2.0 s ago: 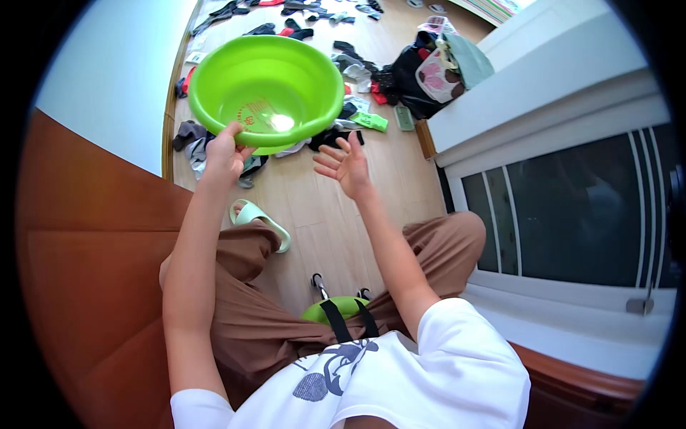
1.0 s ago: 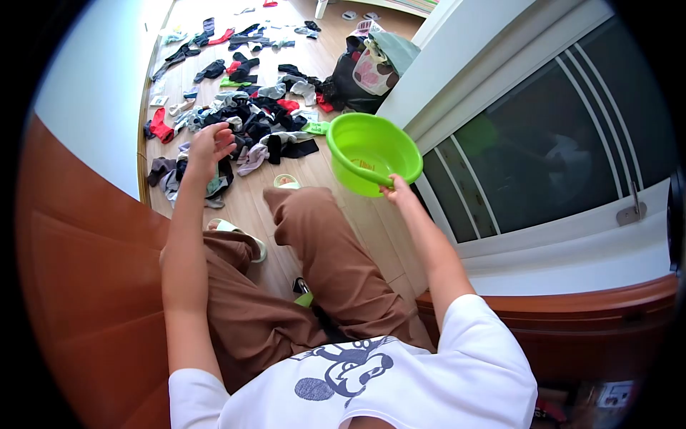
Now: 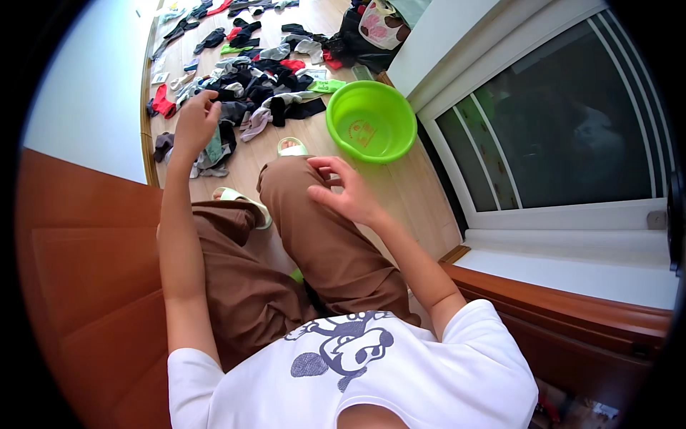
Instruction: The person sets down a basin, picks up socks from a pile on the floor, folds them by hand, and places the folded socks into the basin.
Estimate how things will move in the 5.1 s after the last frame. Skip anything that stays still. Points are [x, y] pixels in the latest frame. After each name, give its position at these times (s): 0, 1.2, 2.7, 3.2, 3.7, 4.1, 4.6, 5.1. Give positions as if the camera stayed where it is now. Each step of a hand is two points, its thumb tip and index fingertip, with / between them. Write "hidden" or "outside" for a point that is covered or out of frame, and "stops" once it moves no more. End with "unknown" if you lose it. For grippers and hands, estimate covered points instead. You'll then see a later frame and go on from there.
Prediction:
black sock: [304, 109] [304, 109] [304, 109] [303, 107] [257, 116] [263, 124] stops
black sock: [278, 112] [278, 112] [278, 112] [263, 106] [248, 100] stops
pale lilac sock: [256, 123] [256, 123] [256, 123] [251, 118] [233, 102] [235, 111] stops
white sock: [293, 98] [293, 98] [293, 98] [271, 99] [253, 93] [253, 93] [253, 93] [259, 86]
mint green socks: [212, 147] [212, 147] [212, 147] [212, 147] [212, 147] [212, 147] [212, 147] [179, 137]
left hand: [217, 102]/[216, 96] [269, 339]/[262, 341] [257, 119]/[265, 109] [251, 111]/[254, 106] [245, 106]/[243, 104] [254, 137]/[257, 129] [228, 132]/[231, 121] [195, 138]/[196, 131]
right hand: [311, 190]/[315, 160] [342, 251]/[346, 245] [315, 106]/[317, 88] [283, 119]/[286, 110] [270, 122]/[264, 118] [277, 127]/[272, 123] [262, 112]/[252, 108] [273, 108]/[258, 95]

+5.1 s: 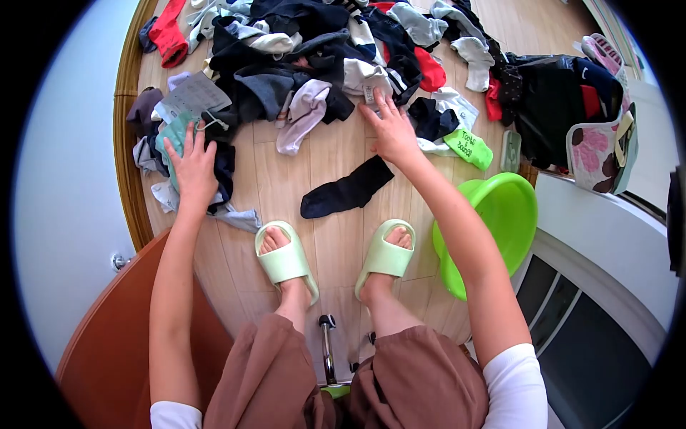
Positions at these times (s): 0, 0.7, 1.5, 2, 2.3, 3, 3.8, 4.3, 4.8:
black sock: hidden [325, 45] [280, 97] [327, 183] [331, 200] [334, 195] [355, 199] [351, 191] [344, 198]
white sock: [367, 82] [370, 74] [379, 100] stops
mint green socks: [174, 145] [186, 155] stops
left hand: [207, 162]/[211, 145] [335, 49]/[320, 57] [278, 117]/[271, 108] [340, 211]/[335, 199] [322, 211]/[314, 213] [335, 218]/[337, 217] [321, 207]/[319, 210] [311, 201]/[308, 208] [309, 203]/[294, 201]
right hand: [376, 146]/[361, 106] [363, 110]/[363, 95] [354, 139]/[355, 131] [345, 197]/[344, 196] [336, 223]/[346, 221] [341, 213]/[349, 193] [391, 170]/[391, 162] [380, 169]/[388, 154] [366, 200]/[365, 186]

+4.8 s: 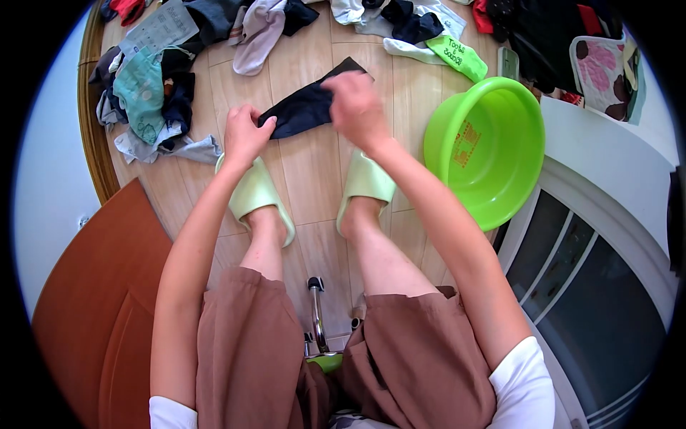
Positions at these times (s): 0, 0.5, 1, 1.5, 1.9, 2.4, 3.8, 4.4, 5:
black sock: [311, 108] [314, 104] [276, 110] [285, 121] [292, 130] [293, 117] [291, 123] [288, 125] [288, 116]
black sock: [309, 105] [311, 104] [277, 112] [285, 121] [293, 130] [293, 117] [291, 123] [288, 125] [288, 116]
left hand: [271, 119]/[254, 118] [275, 98]/[297, 117] [282, 117]/[296, 103] [276, 136]/[293, 108] [283, 144]/[297, 109] [277, 101]/[293, 110] [296, 130]/[298, 113] [301, 135]/[300, 120] [299, 125]/[296, 105]
right hand: [334, 102]/[329, 82] [312, 131]/[292, 103] [287, 142]/[280, 124] [285, 128]/[290, 121] [295, 116]/[311, 95] [313, 119]/[305, 105] [309, 96]/[305, 93] [299, 121]/[299, 118] [350, 78]/[354, 74]

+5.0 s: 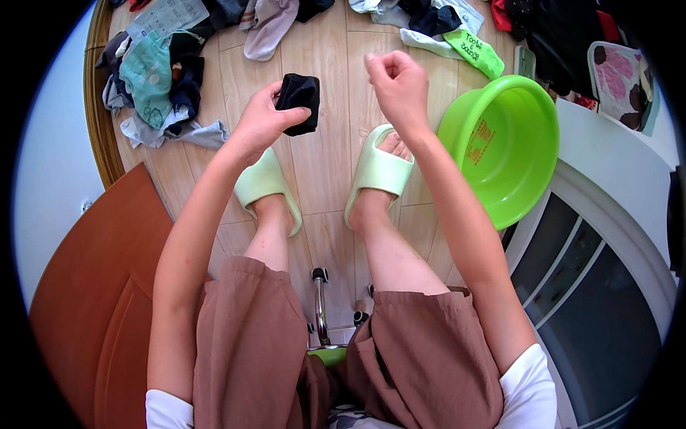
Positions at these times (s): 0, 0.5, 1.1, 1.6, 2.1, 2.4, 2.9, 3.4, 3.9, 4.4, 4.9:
black sock: [299, 103] [310, 89] [305, 83] [324, 115] [313, 116] [344, 96] [508, 125] [503, 145] stops
black sock: [299, 103] [310, 89] [305, 83] [324, 115] [313, 116] [344, 96] [508, 125] [503, 145] stops
black sock: [314, 9] [314, 9] [314, 9] [314, 9] [314, 9] [314, 9] [314, 9] [314, 9] [314, 9] [314, 5] [350, 13]
left hand: [310, 112]/[308, 91] [312, 94]/[311, 80] [278, 76]/[299, 70] [321, 89]/[335, 112] [325, 96]/[312, 88] [347, 75]/[337, 64] [307, 73]/[304, 73] [301, 58]/[300, 53] [290, 14]/[291, 12] outside/[297, 7] outside
right hand: [365, 67]/[369, 63] [323, 85]/[322, 86] [331, 65]/[325, 69] [337, 65]/[331, 75] [316, 124]/[314, 100] [360, 95]/[362, 79] [534, 126]/[535, 123] [381, 47]/[375, 25] outside [343, 89]/[347, 76] outside

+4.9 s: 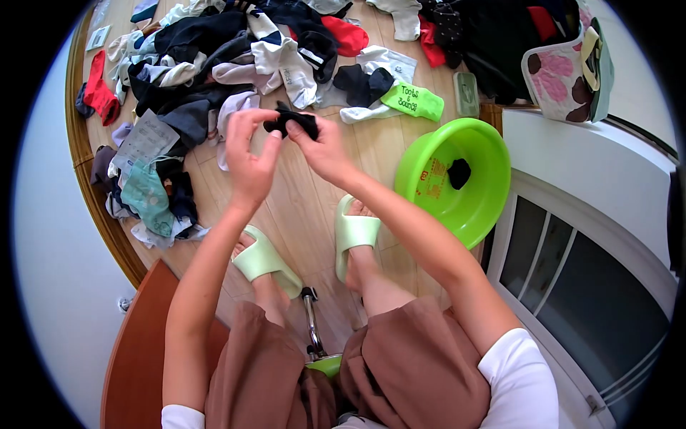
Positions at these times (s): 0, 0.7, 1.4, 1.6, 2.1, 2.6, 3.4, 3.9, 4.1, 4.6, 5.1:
black sock: [293, 122] [306, 117] [290, 123] [291, 122] [258, 147] [248, 190] [244, 213] [240, 211] [242, 211] [243, 207] [250, 208]
left hand: [274, 136]/[271, 116] [261, 127]/[279, 142] [233, 132]/[235, 125] [232, 132]/[236, 126] [236, 145]/[255, 128] [229, 190]/[247, 175] [225, 223]/[245, 207] [219, 225]/[239, 210] [222, 226]/[242, 210] [223, 221]/[244, 206] [232, 219]/[252, 204]
right hand: [288, 122]/[281, 124] [331, 109]/[303, 94] [334, 99]/[312, 103] [331, 99]/[315, 101] [258, 213]/[246, 198] [274, 192]/[274, 183] [274, 230]/[277, 224] [300, 223]/[307, 221] [283, 225]/[286, 218] [310, 223]/[319, 220] [279, 229]/[277, 224]

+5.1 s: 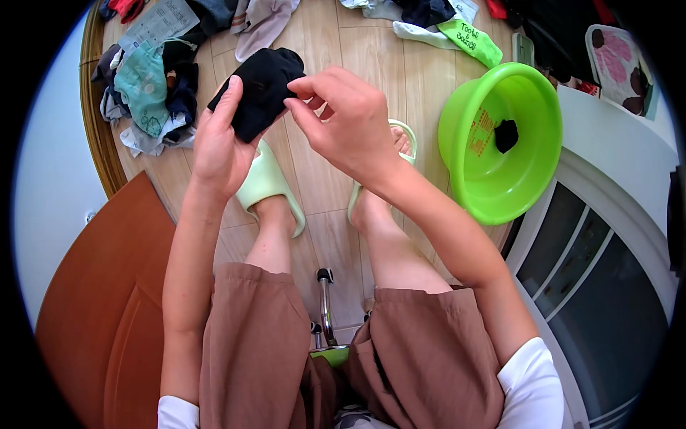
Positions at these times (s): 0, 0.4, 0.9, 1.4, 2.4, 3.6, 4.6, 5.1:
black sock: [260, 92] [259, 95] [252, 99] [253, 97] [245, 101] [266, 87] [198, 38] outside
left hand: [232, 78]/[266, 68] [228, 82]/[262, 69] [210, 92]/[238, 77] [211, 91]/[242, 76] [209, 96]/[236, 82] [222, 102]/[220, 104] [151, 69]/[147, 75] [180, 18]/[178, 7]
right hand: [295, 99]/[294, 88] [311, 97]/[311, 97] [320, 105]/[314, 85] [296, 104]/[302, 99] [307, 126]/[303, 74] [325, 63]/[323, 54] [247, 16]/[246, 13] outside

